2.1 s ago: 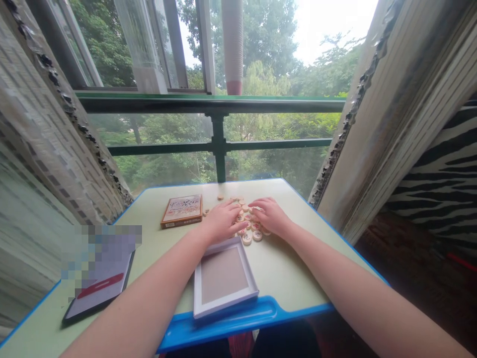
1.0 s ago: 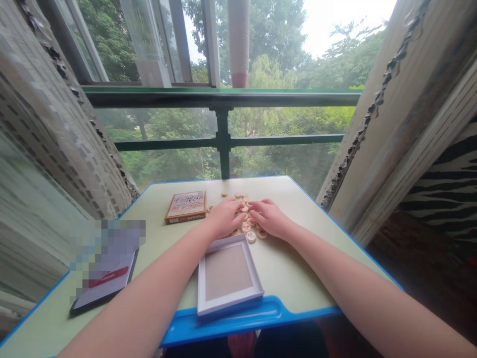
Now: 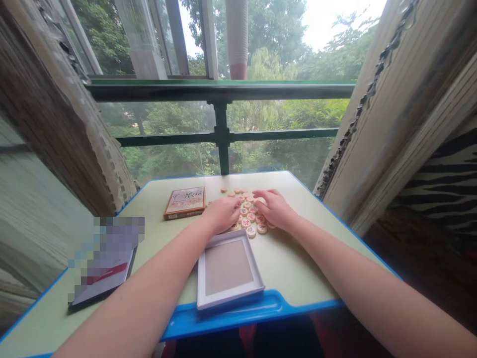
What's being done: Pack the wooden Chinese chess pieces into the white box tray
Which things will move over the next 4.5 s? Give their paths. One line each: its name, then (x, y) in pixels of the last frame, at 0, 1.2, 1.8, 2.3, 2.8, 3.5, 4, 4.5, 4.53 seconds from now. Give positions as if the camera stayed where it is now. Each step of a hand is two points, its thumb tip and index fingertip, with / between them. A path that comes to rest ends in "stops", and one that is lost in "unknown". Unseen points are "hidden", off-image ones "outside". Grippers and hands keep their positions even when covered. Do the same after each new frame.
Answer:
white box tray: (228, 268) (228, 268) (228, 268) (228, 268) (228, 268) (225, 276) (229, 276) (237, 271) (239, 271)
left hand: (239, 209)/(242, 207) (228, 204)/(235, 208) (229, 207)/(236, 214) (230, 207)/(235, 213) (232, 226)/(231, 228) (242, 239)/(242, 235) (253, 243)/(245, 240) (258, 237)/(246, 236) (258, 237)/(246, 236)
right hand: (257, 201)/(251, 193) (252, 199)/(250, 199) (251, 200)/(249, 196) (253, 199)/(249, 201) (269, 212)/(264, 208) (273, 226)/(274, 229) (274, 216)/(270, 215) (272, 212)/(270, 219) (272, 212)/(270, 219)

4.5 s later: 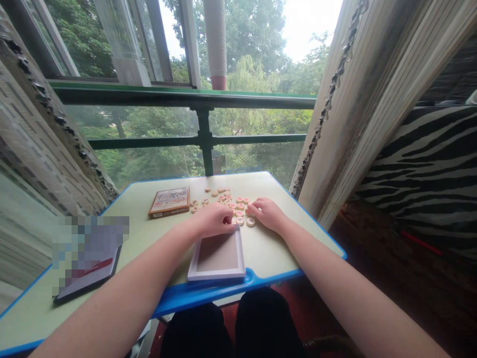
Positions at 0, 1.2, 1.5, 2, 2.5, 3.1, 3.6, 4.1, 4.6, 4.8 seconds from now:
round wooden chess piece: (208, 190) (208, 190) (208, 190) (208, 190) (208, 190) (208, 190) (218, 191) (217, 193) stops
left hand: (235, 227)/(226, 227) (235, 219)/(226, 222) (228, 210)/(220, 217) (214, 199)/(217, 198) (216, 199)/(219, 197) (214, 196)/(217, 196) (218, 191)/(220, 191) (217, 193)/(220, 193) (216, 190)/(218, 192) (213, 189)/(216, 192)
right hand: (249, 205)/(249, 212) (253, 202)/(253, 205) (255, 202)/(258, 211) (257, 197)/(253, 197) (228, 188)/(223, 189) (230, 188)/(228, 189) (231, 189)/(230, 187) (232, 191)/(228, 190) stops

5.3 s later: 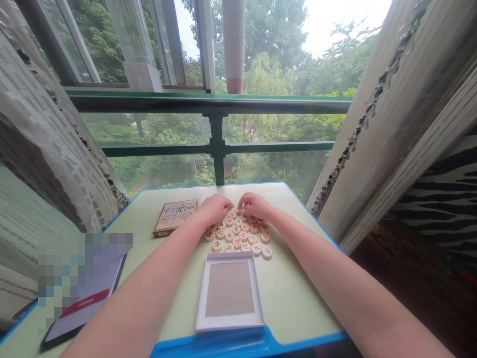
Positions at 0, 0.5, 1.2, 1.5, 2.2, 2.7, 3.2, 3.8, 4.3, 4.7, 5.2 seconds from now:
left hand: (228, 206)/(232, 208) (234, 206)/(232, 205) (219, 202)/(225, 197) (215, 206)/(220, 201) (214, 201)/(218, 200) (215, 206)/(218, 206) (212, 195)/(216, 193) (218, 235)/(219, 235) (214, 237)/(210, 242) (214, 223)/(215, 215) (224, 236)/(223, 233)
right hand: (248, 207)/(239, 210) (247, 206)/(238, 201) (244, 207)/(239, 203) (238, 207)/(231, 207) (240, 205)/(236, 203) (240, 203)/(236, 203) (232, 212)/(227, 209) (231, 211)/(227, 212) (235, 208)/(229, 209) (235, 215)/(231, 214) (230, 237)/(229, 228)

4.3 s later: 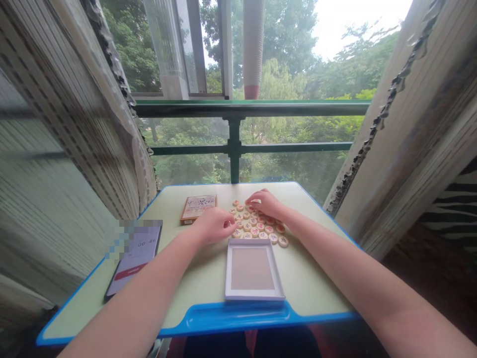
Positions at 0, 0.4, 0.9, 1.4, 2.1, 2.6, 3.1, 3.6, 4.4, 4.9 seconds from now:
round wooden chess piece with red character: hidden hidden (248, 218) (247, 216) (248, 217) (247, 219) (246, 227) (237, 241) (240, 249) (236, 257)
left hand: (236, 225)/(232, 230) (236, 212)/(236, 206) (246, 223)/(245, 221) (248, 225)/(248, 219) (249, 223)/(245, 217) (248, 227)/(245, 218) (245, 233)/(244, 228) (237, 251)/(236, 241) (227, 241)/(233, 237) (232, 244)/(230, 243)
right hand: (252, 202)/(246, 204) (254, 207)/(250, 207) (252, 223)/(250, 217) (251, 222)/(247, 216) (250, 220)/(249, 217) (250, 224)/(248, 219) (249, 229)/(248, 226) (244, 247)/(242, 240) (244, 253)/(243, 249) (240, 259)/(240, 258)

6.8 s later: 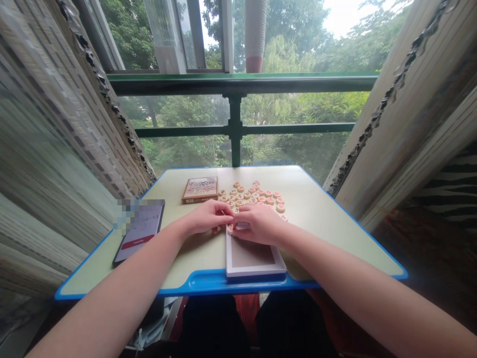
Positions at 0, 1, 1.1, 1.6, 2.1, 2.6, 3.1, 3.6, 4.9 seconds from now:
left hand: (236, 220)/(235, 221) (235, 219)/(235, 220) (235, 220)/(235, 220) (235, 200)/(237, 199) (244, 183)/(249, 181) (248, 187)/(251, 184) (246, 192)/(252, 188) stops
right hand: (233, 231)/(235, 228) (233, 229)/(235, 226) (234, 226)/(237, 224) (258, 189)/(255, 191) (267, 185)/(261, 185) (265, 184)/(259, 179) (258, 190)/(253, 187) stops

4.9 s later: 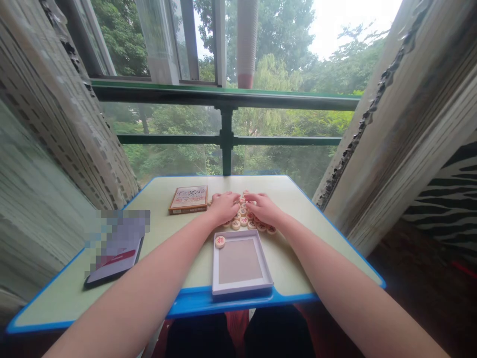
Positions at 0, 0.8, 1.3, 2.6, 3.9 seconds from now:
round wooden chess piece with red character: hidden hidden hidden (242, 200) (220, 238)
left hand: (238, 203)/(241, 199) (241, 201)/(241, 197) (242, 202)/(240, 196) (241, 204)/(242, 199) (220, 244)/(222, 235)
right hand: (248, 204)/(243, 198) (248, 203)/(243, 196) (248, 204)/(242, 199) (241, 205)/(244, 202) (223, 242)/(227, 237)

